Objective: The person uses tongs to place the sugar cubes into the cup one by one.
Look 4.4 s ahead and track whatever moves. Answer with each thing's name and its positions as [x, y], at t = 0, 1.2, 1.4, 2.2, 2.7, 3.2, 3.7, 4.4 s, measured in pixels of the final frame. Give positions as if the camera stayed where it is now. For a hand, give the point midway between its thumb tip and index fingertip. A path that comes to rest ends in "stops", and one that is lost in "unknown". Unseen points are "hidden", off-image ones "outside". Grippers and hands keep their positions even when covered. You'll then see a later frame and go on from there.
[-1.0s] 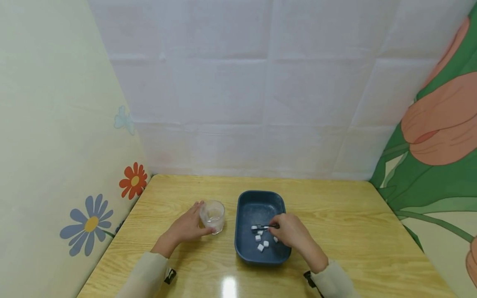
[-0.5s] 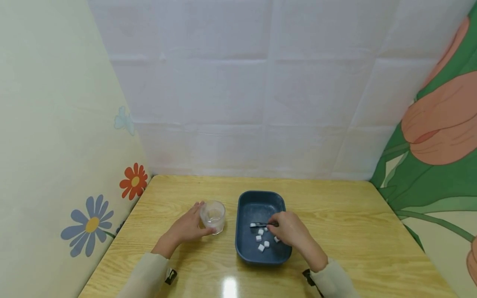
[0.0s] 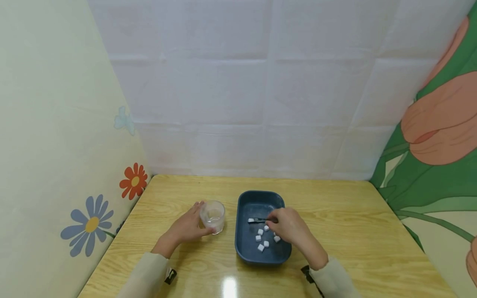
metal tongs: [262, 220] [246, 211] [242, 209] [231, 209] [224, 210] [219, 212] [218, 212] [216, 215]
white sugar cube: [250, 220] [234, 211] [230, 210] [219, 210] [212, 212] [209, 214] stops
right hand: [268, 224] [252, 215] [247, 213] [236, 213] [227, 214] [222, 215] stops

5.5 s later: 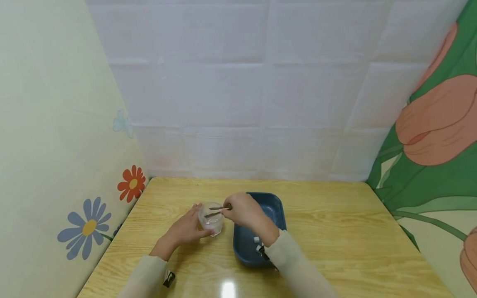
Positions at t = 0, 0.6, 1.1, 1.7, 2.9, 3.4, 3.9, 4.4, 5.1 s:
metal tongs: [218, 210] [228, 205] [240, 205] [253, 206] [274, 217] [278, 223] [278, 226] stops
right hand: [221, 213] [231, 209] [243, 207] [258, 210] [280, 221] [283, 226] [285, 230] [284, 231] [282, 233]

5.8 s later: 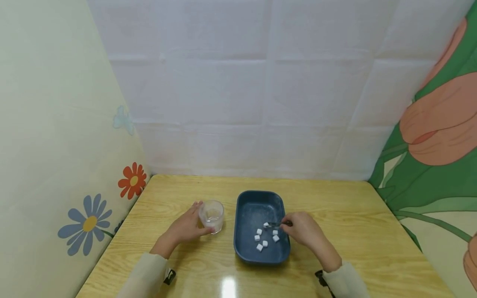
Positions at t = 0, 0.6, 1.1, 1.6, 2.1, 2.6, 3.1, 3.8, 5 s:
metal tongs: [277, 224] [276, 218] [271, 214] [266, 209] [261, 207] [252, 205] [244, 203] [233, 205] [220, 211]
white sugar cube: [265, 224] [263, 218] [259, 214] [254, 209] [248, 207] [240, 205] [232, 204] [221, 207] [210, 214]
right hand: [283, 228] [281, 222] [278, 218] [272, 214] [266, 211] [257, 209] [248, 208] [237, 208] [223, 214]

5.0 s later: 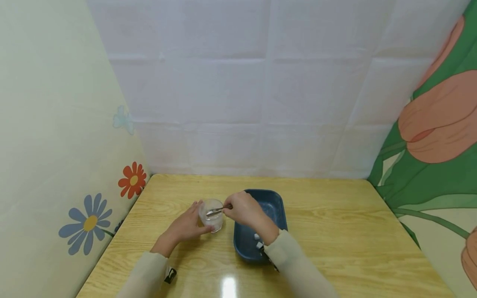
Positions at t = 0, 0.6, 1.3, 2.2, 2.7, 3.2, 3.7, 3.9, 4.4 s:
metal tongs: [220, 209] [217, 212] [217, 213] [218, 211] [220, 207] [227, 202] [235, 199] [239, 198] [246, 200]
right hand: [223, 212] [221, 215] [221, 217] [222, 214] [224, 209] [230, 206] [239, 202] [243, 201] [251, 202]

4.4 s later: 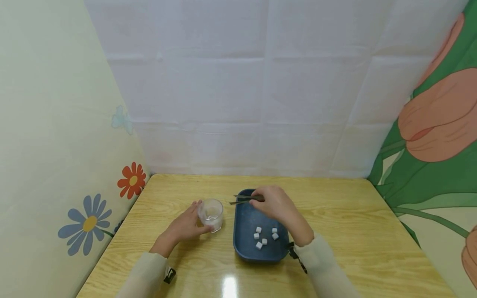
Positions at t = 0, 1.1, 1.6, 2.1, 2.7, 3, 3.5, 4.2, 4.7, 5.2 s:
metal tongs: [246, 199] [258, 205] [263, 209] [268, 214] [270, 220] [272, 223] [271, 226] stops
right hand: [250, 202] [264, 208] [269, 212] [273, 218] [276, 223] [277, 227] [278, 230] stops

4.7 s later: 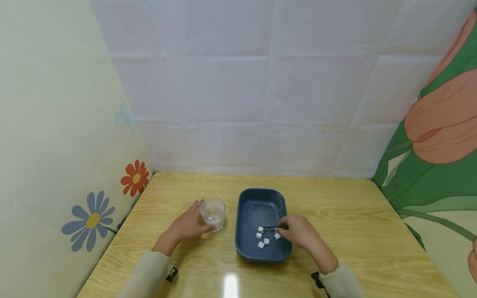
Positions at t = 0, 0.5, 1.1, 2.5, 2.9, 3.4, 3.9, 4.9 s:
metal tongs: [273, 228] [273, 228] [272, 225] [263, 210] [259, 208] [254, 205] [249, 204] [237, 203]
white sugar cube: [261, 229] [261, 229] [260, 225] [249, 210] [245, 208] [241, 204] [236, 204] [224, 204]
right hand: [279, 232] [279, 232] [279, 230] [269, 215] [264, 212] [261, 209] [255, 208] [242, 207]

